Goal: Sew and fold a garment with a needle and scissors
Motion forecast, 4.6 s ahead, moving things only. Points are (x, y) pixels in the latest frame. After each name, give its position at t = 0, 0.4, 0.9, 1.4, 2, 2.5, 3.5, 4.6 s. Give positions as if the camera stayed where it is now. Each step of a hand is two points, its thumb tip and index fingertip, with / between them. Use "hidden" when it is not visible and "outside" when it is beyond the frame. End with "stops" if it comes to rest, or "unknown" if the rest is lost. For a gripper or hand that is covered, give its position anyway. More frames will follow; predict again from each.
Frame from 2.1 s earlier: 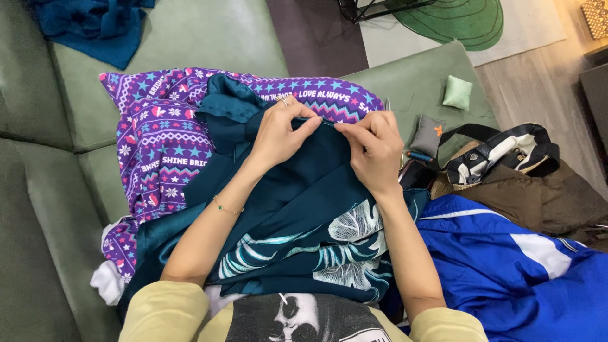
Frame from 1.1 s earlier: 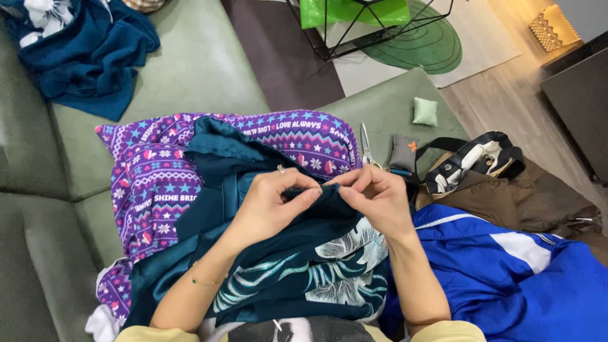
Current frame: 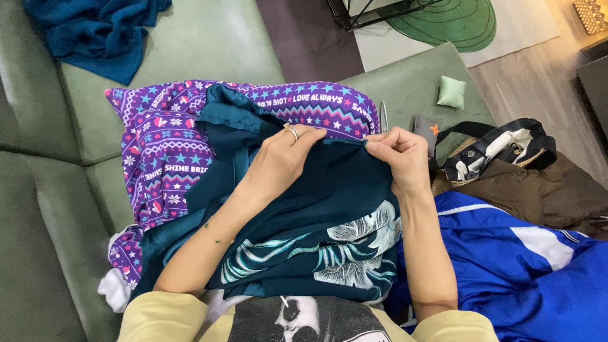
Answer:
teal satin garment with leaf print: (290, 209) (294, 201) (297, 202) (299, 200) (297, 200) (298, 203) (297, 210) (298, 220)
sewing needle with thread: (357, 140) (364, 133) (367, 134) (368, 134) (366, 133) (369, 135) (355, 155) hidden
left hand: (311, 138)/(325, 131) (311, 122)/(323, 114) (321, 124)/(327, 114) (323, 120)/(330, 117) (335, 115)/(329, 114) (337, 125)/(328, 125) (336, 158)/(334, 159) (335, 163)/(337, 167)
right hand: (368, 146)/(381, 152) (372, 137)/(384, 145) (375, 136)/(387, 144) (376, 136)/(387, 147) (374, 138)/(385, 145) (371, 139)/(379, 145) (364, 161)/(375, 167) (341, 174)/(341, 165)

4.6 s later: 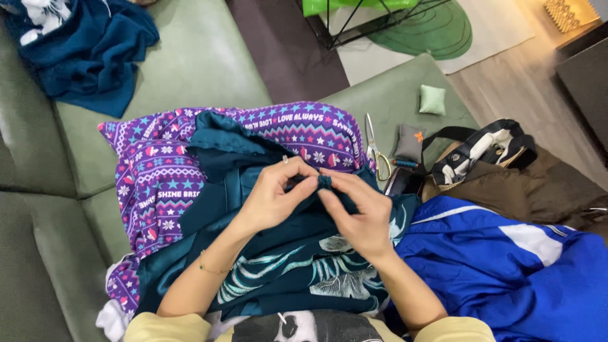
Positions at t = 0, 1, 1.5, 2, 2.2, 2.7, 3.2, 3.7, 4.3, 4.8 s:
teal satin garment with leaf print: (285, 236) (285, 246) (283, 247) (283, 235) (285, 232) (283, 230) (281, 237) (288, 219) (284, 211) (280, 203)
sewing needle with thread: hidden hidden (338, 277) (355, 281) (381, 321) (395, 338) hidden hidden (335, 144) (324, 143)
left hand: (317, 178)/(319, 182) (311, 191)/(316, 189) (315, 200)/(321, 189) (303, 184)/(303, 166) (299, 181)/(296, 155) (299, 184)/(302, 174) (307, 188)/(312, 186) (316, 141)/(325, 135) (290, 141)/(305, 134) (281, 140)/(296, 135)
right hand: (323, 188)/(322, 180) (355, 196)/(351, 200) (351, 250)/(361, 257) (358, 282)/(365, 283) (368, 297)/(364, 289) (378, 314)/(385, 311) (343, 208)/(346, 209) (374, 151)/(379, 145) (344, 139)/(349, 140) (332, 138)/(330, 133)

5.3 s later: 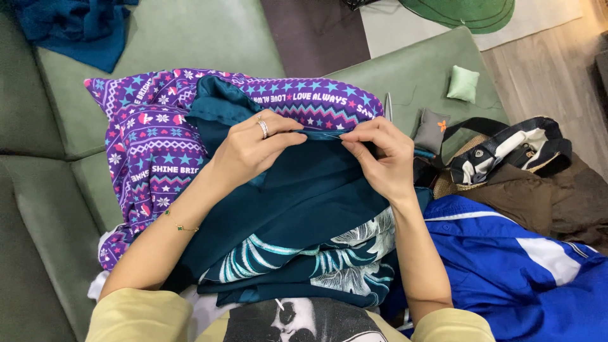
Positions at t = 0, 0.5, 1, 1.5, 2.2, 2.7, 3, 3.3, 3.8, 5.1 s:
sewing needle with thread: (333, 136) (324, 141) (333, 137) (349, 135) (346, 126) (347, 123) (346, 122) (344, 123) (331, 129) (347, 123)
left hand: (294, 131)/(304, 139) (295, 129)/(304, 131) (294, 130)/(301, 129) (298, 121)/(306, 117) (312, 117)/(317, 110) (312, 114)/(327, 106) (304, 114)/(323, 108) (302, 118)/(317, 109) (302, 121)/(311, 114) (313, 112)/(314, 112)
right hand: (346, 136)/(344, 134) (337, 142)/(336, 141) (337, 139)/(356, 146) (356, 136)/(362, 159) (356, 129)/(378, 143) (354, 126)/(378, 140) (353, 124)/(374, 138) (351, 126)/(371, 140) (340, 132)/(358, 143) (362, 124)/(379, 143)

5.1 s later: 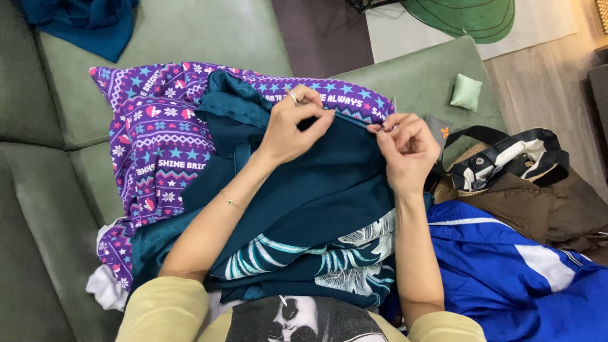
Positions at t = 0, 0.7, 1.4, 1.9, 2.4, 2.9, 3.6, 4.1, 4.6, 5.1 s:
teal satin garment with leaf print: (290, 201) (289, 201) (286, 201) (290, 202) (293, 205) (295, 212) (297, 221) (298, 223) (296, 226) (296, 230)
sewing needle with thread: (363, 125) (348, 118) (341, 118) (346, 125) (347, 131) (365, 155) hidden hidden hidden (372, 179)
left hand: (329, 113)/(330, 113) (334, 111)/(324, 113) (332, 116)/(325, 119) (334, 122)/(328, 114) (334, 128)/(331, 109) (353, 161)/(356, 139) (333, 153)/(352, 154) (325, 169)/(342, 176) (325, 170)/(345, 179) (323, 180)/(332, 183)
right hand: (378, 127)/(394, 148) (371, 119)/(356, 118) (356, 119)/(348, 119) (358, 126)/(355, 125) (355, 130)/(357, 128) (378, 161)/(391, 167) (389, 167)/(397, 172) (388, 171)/(397, 176) (387, 172)/(397, 178) (388, 182)/(399, 186)

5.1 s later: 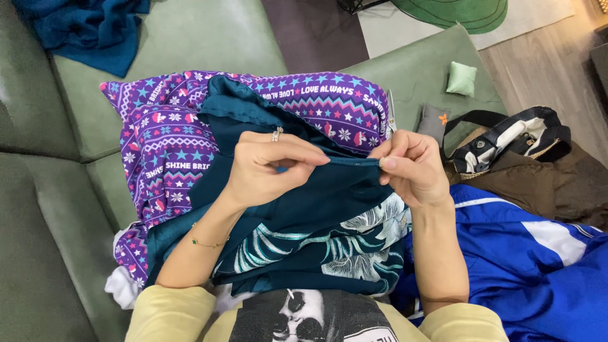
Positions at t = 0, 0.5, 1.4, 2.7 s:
teal satin garment with leaf print: (295, 211) (295, 212) (301, 220) (303, 220)
sewing needle with thread: (366, 161) (357, 161) (345, 185) (334, 182)
left hand: (314, 159)/(322, 160) (320, 164)/(319, 157) (324, 185)/(326, 163) (324, 187)/(321, 158)
right hand: (381, 162)/(392, 166) (372, 170)/(384, 173) (368, 187)/(385, 195) (350, 185)/(359, 184)

